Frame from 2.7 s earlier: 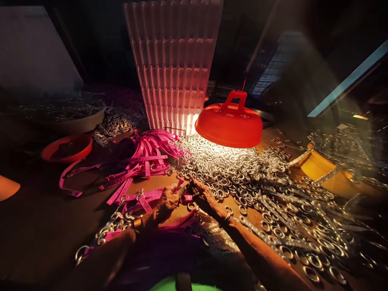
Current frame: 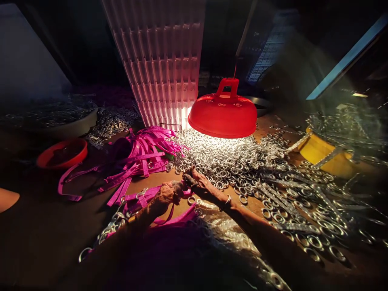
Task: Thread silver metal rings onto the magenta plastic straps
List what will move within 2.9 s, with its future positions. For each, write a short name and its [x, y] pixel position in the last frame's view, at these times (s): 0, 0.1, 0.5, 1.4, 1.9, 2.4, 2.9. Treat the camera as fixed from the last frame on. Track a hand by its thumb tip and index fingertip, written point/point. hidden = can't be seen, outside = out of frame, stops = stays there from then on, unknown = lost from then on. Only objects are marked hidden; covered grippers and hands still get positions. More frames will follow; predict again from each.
magenta plastic strap: [178, 190] [176, 192] [177, 248] [184, 254] [190, 253] [193, 266] [192, 272]
silver metal ring: [191, 200] [190, 201] hidden hidden hidden [199, 274] [202, 264]
right hand: [185, 180]/[186, 180] [184, 190]/[183, 185] [206, 254]/[194, 242] [195, 239]/[193, 252] [194, 251]/[191, 255] outside/[193, 268] [204, 284]/[196, 263]

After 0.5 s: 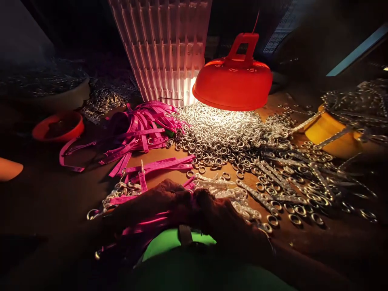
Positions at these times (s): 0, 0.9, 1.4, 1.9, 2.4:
magenta plastic strap: [176, 210] [182, 215] [188, 214] [190, 224] [189, 228]
left hand: [196, 199]/[188, 211] [195, 215]/[183, 230] unknown
right hand: [202, 216]/[192, 206] [192, 204]/[190, 215] [192, 213]/[189, 216] [200, 243]/[190, 226] [198, 238]/[192, 223]

